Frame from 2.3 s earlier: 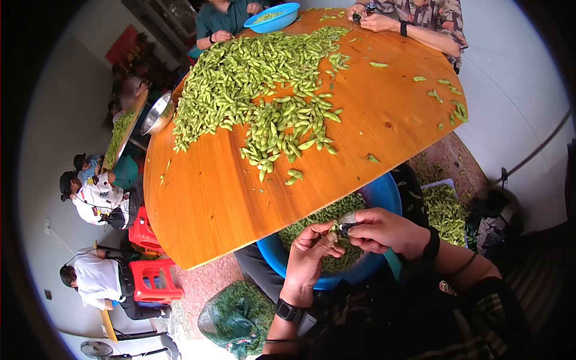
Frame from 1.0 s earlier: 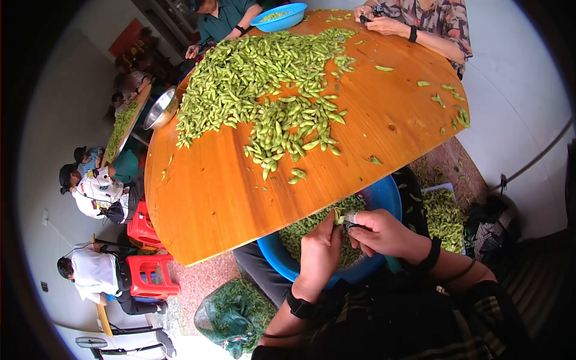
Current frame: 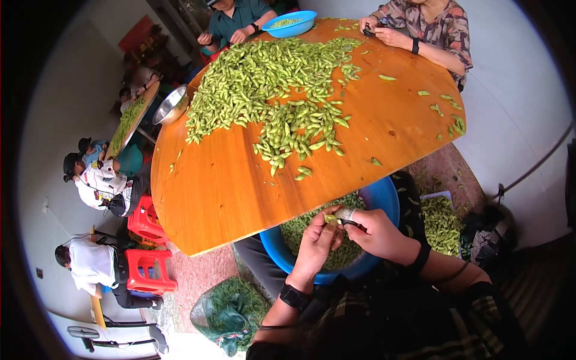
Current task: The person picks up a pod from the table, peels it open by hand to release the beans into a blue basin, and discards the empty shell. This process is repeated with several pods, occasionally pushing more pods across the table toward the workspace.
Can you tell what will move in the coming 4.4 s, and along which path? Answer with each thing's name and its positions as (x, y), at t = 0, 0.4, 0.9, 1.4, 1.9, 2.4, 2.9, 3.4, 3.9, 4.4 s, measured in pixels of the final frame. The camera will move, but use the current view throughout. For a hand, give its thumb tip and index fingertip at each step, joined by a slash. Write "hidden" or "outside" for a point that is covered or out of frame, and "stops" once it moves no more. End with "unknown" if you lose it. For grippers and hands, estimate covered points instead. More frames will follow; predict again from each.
small pod-cutting tool with teal handle: (352, 223) (352, 222) (450, 211) (400, 223) (367, 210) (353, 188) (337, 181) (340, 170) (340, 168) (345, 171)
green soybean pod: hidden hidden hidden (358, 220) (351, 202) (328, 184) (319, 178) (323, 171) (319, 167) (328, 166)
left hand: (336, 220)/(342, 207) (341, 224)/(341, 205) (342, 236)/(346, 232) (356, 227)/(361, 224) (352, 207)/(349, 189) (320, 187)/(320, 181) (321, 187)/(317, 173) (324, 179)/(321, 170) (320, 175)/(319, 172) (325, 168)/(328, 168)
right hand: (348, 228)/(339, 220) (347, 227)/(337, 216) (451, 215)/(449, 211) (400, 228)/(396, 229) (363, 213)/(361, 213) (351, 197)/(338, 191) (333, 187)/(325, 187) (335, 177)/(325, 172) (336, 174)/(329, 169) (333, 175)/(341, 171)

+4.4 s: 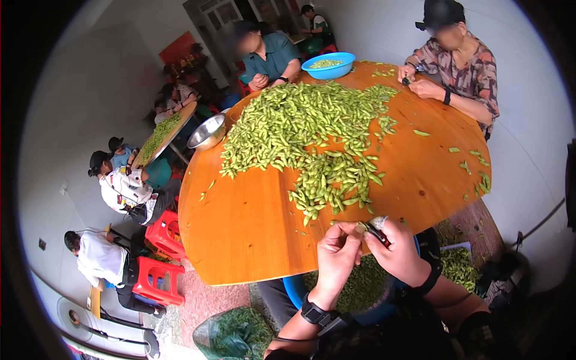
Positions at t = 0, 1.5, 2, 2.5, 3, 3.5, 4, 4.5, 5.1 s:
small pod-cutting tool with teal handle: (376, 234) (383, 234) (379, 243) (380, 245) (387, 242) (387, 239) (409, 204) (375, 243) (374, 258)
green soybean pod: (361, 228) (403, 182) stops
green soybean pod: hidden (363, 229) (359, 238) (363, 243) (368, 242) (365, 247) (389, 213) stops
green soybean pod: hidden hidden hidden hidden hidden hidden (312, 218) (357, 238) (359, 252)
left hand: (358, 229)/(361, 229) (373, 233)/(367, 218) (363, 245)/(360, 225) (365, 249)/(362, 230) (360, 242)/(361, 240) (358, 261)/(364, 247) (333, 229)/(332, 223) (358, 246)/(357, 234) (356, 260)/(356, 245)
right hand: (365, 237)/(373, 233) (377, 239)/(375, 236) (378, 246)/(377, 250) (377, 248)/(372, 249) (383, 246)/(375, 244) (384, 246)/(374, 240) (409, 210)/(406, 214) (374, 248)/(368, 250) (374, 265)/(372, 269)

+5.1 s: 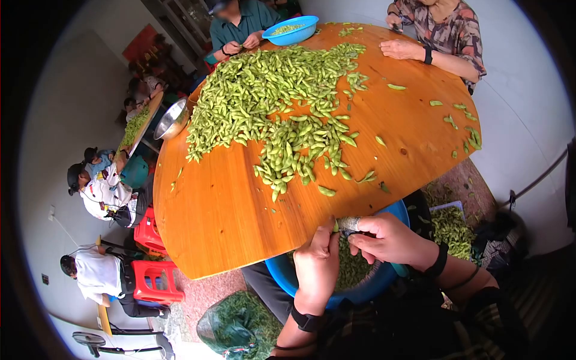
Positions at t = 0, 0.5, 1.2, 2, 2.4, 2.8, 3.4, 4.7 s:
small pod-cutting tool with teal handle: (354, 233) (358, 227) (397, 172) (402, 168) (368, 204) (358, 204) (353, 203) (337, 199)
green soybean pod: (336, 226) (338, 225) (383, 167) (391, 147) stops
green soybean pod: hidden hidden hidden (346, 165) (349, 199) (337, 205) (334, 200) (403, 167)
left hand: (334, 236)/(331, 219) (341, 233)/(340, 223) (338, 260)/(341, 257) (352, 184)/(351, 174) (349, 208)/(348, 187) (340, 212)/(341, 195) (331, 204)/(334, 192) (307, 206)/(305, 192)
right hand: (354, 241)/(352, 246) (353, 233)/(343, 232) (395, 180)/(387, 173) (402, 175)/(391, 168) (367, 211)/(365, 217) (355, 211)/(349, 213) (348, 210)/(339, 208) (335, 205)/(331, 209)

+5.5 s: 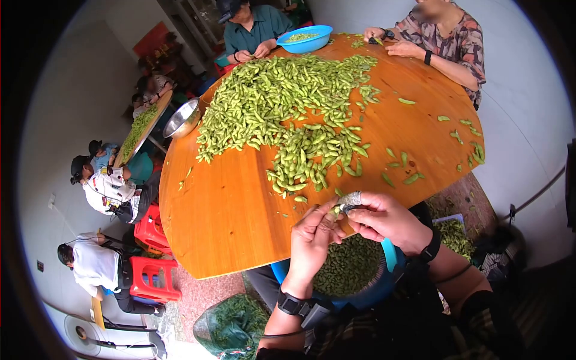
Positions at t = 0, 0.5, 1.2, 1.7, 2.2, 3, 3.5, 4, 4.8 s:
small pod-cutting tool with teal handle: (353, 208) (357, 214) (395, 177) (379, 197) (361, 213) (355, 212) (352, 211) (406, 169) (364, 212)
green soybean pod: (337, 210) (336, 213) (377, 175) (381, 168) stops
green soybean pod: (301, 199) (301, 199) (301, 199) (329, 199) (346, 206) (340, 205) (334, 207) (399, 159) (403, 160)
green soybean pod: (339, 192) (339, 192) (339, 192) (339, 192) (339, 192) (339, 192) (339, 192) (339, 192) (339, 206)
left hand: (332, 215)/(337, 199) (330, 212)/(340, 208) (350, 252)/(358, 242) (328, 203)/(330, 201) (344, 215)/(347, 204) (336, 209)/(342, 200) (330, 208)/(336, 201) (332, 230)/(340, 221) (342, 210)/(341, 201)
right hand: (353, 215)/(342, 214) (353, 219)/(342, 211) (390, 180)/(383, 175) (380, 205)/(367, 195) (358, 220)/(351, 221) (352, 211)/(345, 215) (345, 216)/(336, 209) (403, 172)/(400, 175) (359, 218)/(357, 218)

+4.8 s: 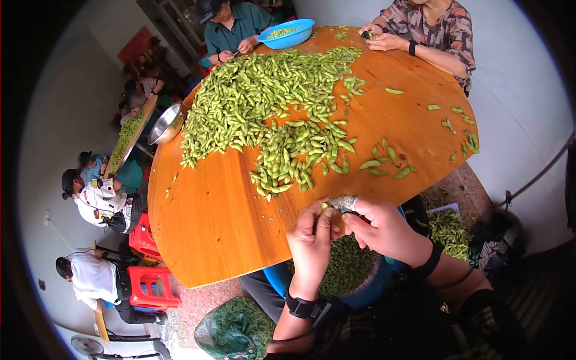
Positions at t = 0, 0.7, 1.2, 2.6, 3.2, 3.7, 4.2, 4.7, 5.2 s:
small pod-cutting tool with teal handle: (352, 213) (344, 214) (345, 216) (384, 165) (384, 169) (353, 202) (352, 208) (350, 204) (346, 205)
green soybean pod: (326, 206) (328, 212) (329, 217) (375, 154) hidden hidden hidden hidden hidden
green soybean pod: hidden hidden hidden hidden (296, 172) (333, 197) (332, 208) (329, 204) (326, 206)
left hand: (329, 211)/(327, 202) (329, 220)/(326, 201) (322, 216)/(325, 208) (345, 251)/(347, 241) (315, 179)/(302, 181) (336, 209)/(332, 192) (335, 216)/(335, 205) (323, 206)/(330, 198) (320, 209)/(324, 199)
right hand: (347, 220)/(345, 220) (340, 219)/(332, 217) (341, 219)/(334, 216) (379, 171)/(377, 172) (380, 177)/(379, 177) (350, 207)/(348, 214) (346, 214)/(342, 216) (346, 211)/(338, 207) (340, 213)/(333, 206)

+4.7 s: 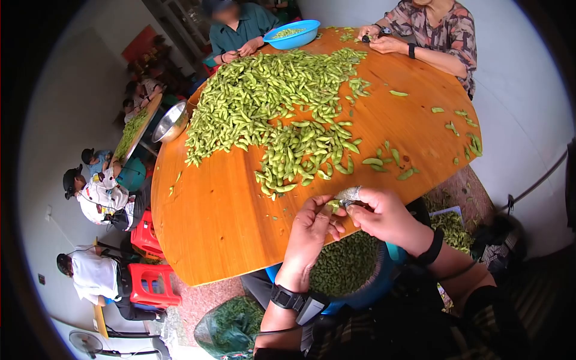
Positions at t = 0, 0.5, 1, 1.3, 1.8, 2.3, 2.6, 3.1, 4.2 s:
small pod-cutting tool with teal handle: (355, 204) (350, 205) (393, 166) (390, 166) (359, 207) (358, 216) (359, 212) (352, 215) (351, 211)
green soybean pod: (334, 204) (330, 205) (376, 166) (379, 169) stops
green soybean pod: (286, 188) (286, 188) (286, 188) (281, 182) (340, 202) (344, 211) (340, 212) (333, 210) (335, 219)
left hand: (328, 206)/(334, 198) (324, 209)/(329, 199) (344, 262)/(354, 252) (288, 195)/(288, 187) (340, 213)/(337, 193) (343, 223)/(340, 200) (341, 221)/(343, 201) (324, 208)/(335, 200) (334, 215)/(335, 200)
right hand: (350, 211)/(343, 207) (344, 213)/(338, 206) (390, 168)/(386, 171) (389, 171)/(384, 172) (359, 212)/(354, 217) (355, 222)/(353, 226) (356, 219)/(352, 221) (350, 219)/(342, 210) (342, 221)/(347, 214)

